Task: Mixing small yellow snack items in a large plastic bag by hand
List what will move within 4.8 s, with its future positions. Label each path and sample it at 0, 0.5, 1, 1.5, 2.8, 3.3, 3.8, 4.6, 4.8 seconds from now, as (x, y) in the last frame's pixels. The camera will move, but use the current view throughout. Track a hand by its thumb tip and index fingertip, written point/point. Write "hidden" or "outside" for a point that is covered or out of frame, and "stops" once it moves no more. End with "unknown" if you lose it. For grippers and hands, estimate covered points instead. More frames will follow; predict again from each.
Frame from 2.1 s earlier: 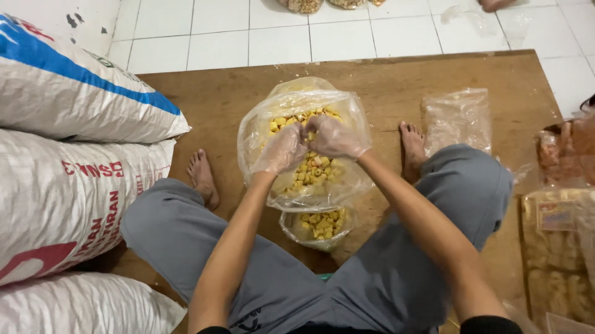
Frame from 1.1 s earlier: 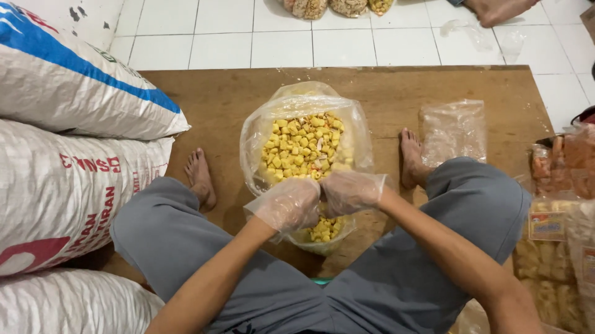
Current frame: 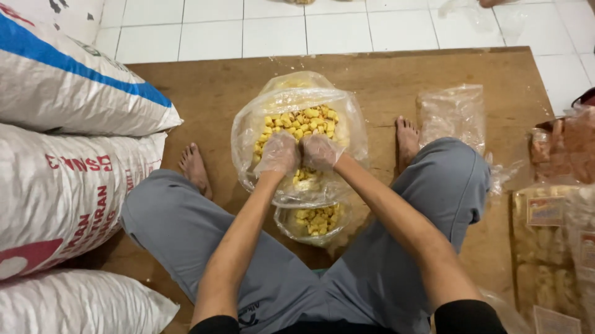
handful of yellow snack pieces: (300, 148) (301, 144) (306, 146) (318, 206) (289, 160) (289, 152) (292, 151) (314, 186) (317, 204)
left hand: (293, 155)/(289, 152) (300, 149)/(296, 149) (307, 149)/(296, 149) (314, 217)/(304, 215) (282, 163)/(279, 159) (284, 155)/(282, 157) (291, 157)/(291, 156) (309, 199)/(307, 197) (311, 211)/(306, 211)
right hand: (303, 165)/(304, 156) (296, 157)/(299, 146) (301, 159)/(307, 149) (324, 215)/(328, 206) (297, 180)/(298, 168) (289, 162)/(292, 155) (292, 162)/(293, 155) (324, 199)/(323, 197) (323, 220)/(327, 214)

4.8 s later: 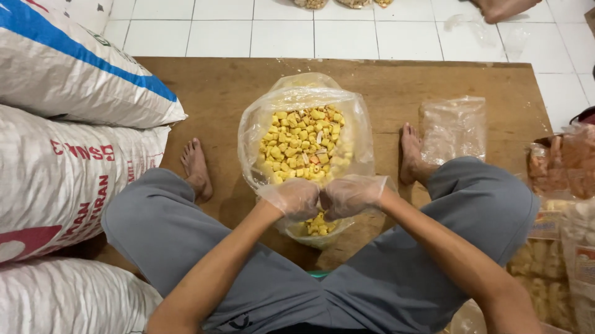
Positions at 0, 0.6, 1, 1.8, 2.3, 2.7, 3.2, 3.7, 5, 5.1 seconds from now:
handful of yellow snack pieces: (320, 204) (308, 180) (301, 168) (299, 165) (312, 181) (330, 219) (317, 175) (307, 136) (311, 154) (314, 165)
left hand: (313, 211)/(308, 210) (297, 169)/(295, 172) (291, 165)/(289, 171) (292, 172)/(288, 173) (306, 191)/(299, 192) (316, 221)/(310, 217) (308, 185)/(300, 185) (313, 143)/(276, 124) (307, 162)/(304, 161) (312, 172)/(305, 175)
right hand: (326, 219)/(329, 214) (309, 186)/(306, 176) (306, 180)/(302, 173) (296, 178)/(300, 174) (316, 196)/(319, 189) (335, 230)/(338, 222) (323, 184)/(319, 173) (306, 144)/(316, 123) (318, 163)/(308, 163) (316, 172)/(308, 173)

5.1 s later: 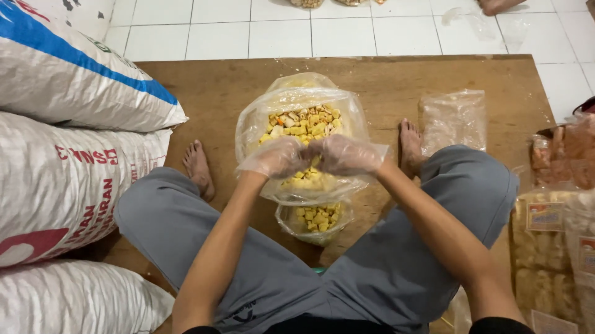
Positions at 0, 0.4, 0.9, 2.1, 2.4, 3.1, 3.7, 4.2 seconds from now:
handful of yellow snack pieces: (312, 160) (311, 201) hidden (316, 174) (318, 191) (315, 168) (312, 151) (318, 195)
left hand: (310, 167)/(305, 170) (308, 194)/(304, 198) (300, 168)/(300, 165) (311, 190)/(308, 184) (310, 200)/(308, 195) (309, 165)/(307, 168) (308, 155)/(306, 155) (307, 200)/(307, 192)
right hand: (315, 167)/(307, 168) (315, 199)/(315, 185) (322, 172)/(330, 167) (320, 192)/(317, 188) (316, 206)/(322, 200) (310, 166)/(306, 151) (304, 163)/(308, 141) (316, 198)/(312, 180)

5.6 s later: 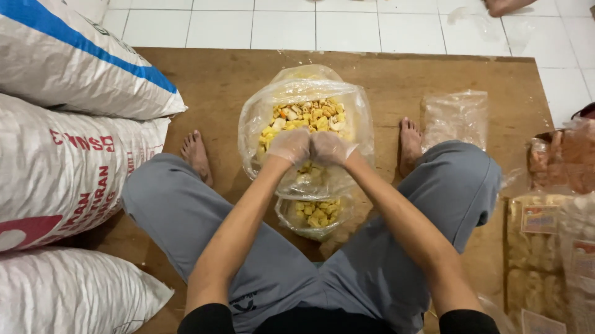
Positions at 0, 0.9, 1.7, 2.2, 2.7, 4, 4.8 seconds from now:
handful of yellow snack pieces: (311, 151) (320, 203) (315, 134) (312, 131) (311, 140) (312, 165) (306, 157)
left hand: (311, 150)/(307, 149) (318, 206)/(314, 203) (319, 137)/(313, 120) (310, 140)/(313, 128) (314, 150)/(309, 144) (303, 158)/(309, 163) (299, 154)/(295, 156)
right hand: (307, 158)/(311, 151) (311, 220)/(317, 210) (318, 133)/(317, 116) (311, 146)/(309, 133) (314, 153)/(310, 146) (328, 172)/(328, 167) (313, 173)/(309, 168)

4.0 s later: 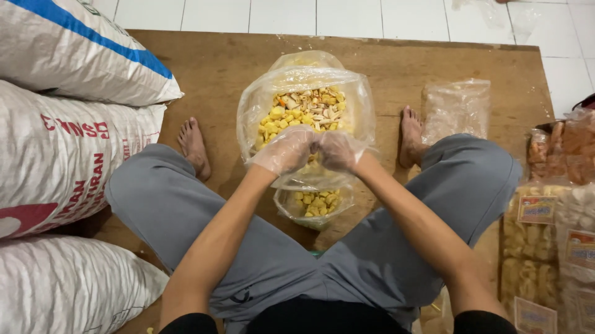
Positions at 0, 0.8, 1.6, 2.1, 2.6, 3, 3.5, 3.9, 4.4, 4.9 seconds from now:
handful of yellow snack pieces: (314, 155) (307, 147) (302, 137) (301, 139) (304, 135) (309, 143) (315, 155) (322, 155) (318, 141) (313, 139)
left hand: (306, 149)/(311, 154) (301, 144)/(297, 146) (298, 140)/(293, 139) (292, 146)/(289, 144) (296, 143)/(292, 140) (304, 150)/(296, 146) (308, 174)/(294, 169) (318, 191)/(307, 185) (306, 144)/(303, 141) (303, 145)/(300, 137)
right hand: (329, 162)/(330, 157) (315, 164)/(311, 159) (318, 145)/(309, 150) (310, 140)/(306, 137) (306, 142)/(304, 137) (323, 150)/(321, 151) (331, 168)/(339, 170) (332, 156)/(339, 155) (320, 144)/(323, 140) (319, 144)/(323, 141)

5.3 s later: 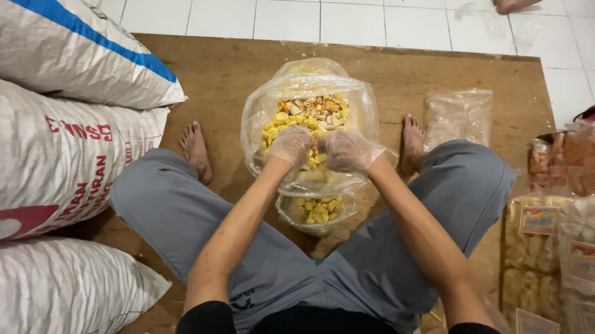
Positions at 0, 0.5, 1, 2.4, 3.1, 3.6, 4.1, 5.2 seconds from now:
handful of yellow snack pieces: (315, 150) (316, 164) (315, 154) (321, 171) (318, 144) (315, 141) (314, 134) (317, 190)
left hand: (300, 153)/(303, 149) (308, 172)/(305, 171) (301, 160)/(298, 162) (316, 184)/(309, 183) (310, 154)/(307, 156) (304, 142)/(300, 142) (311, 143)/(306, 142) (313, 200)/(303, 197)
right hand: (327, 159)/(322, 157) (324, 188)/(329, 180) (325, 160)/(323, 163) (325, 186)/(323, 182) (316, 157)/(316, 144) (325, 148)/(328, 141) (312, 144)/(313, 133) (320, 196)/(322, 190)

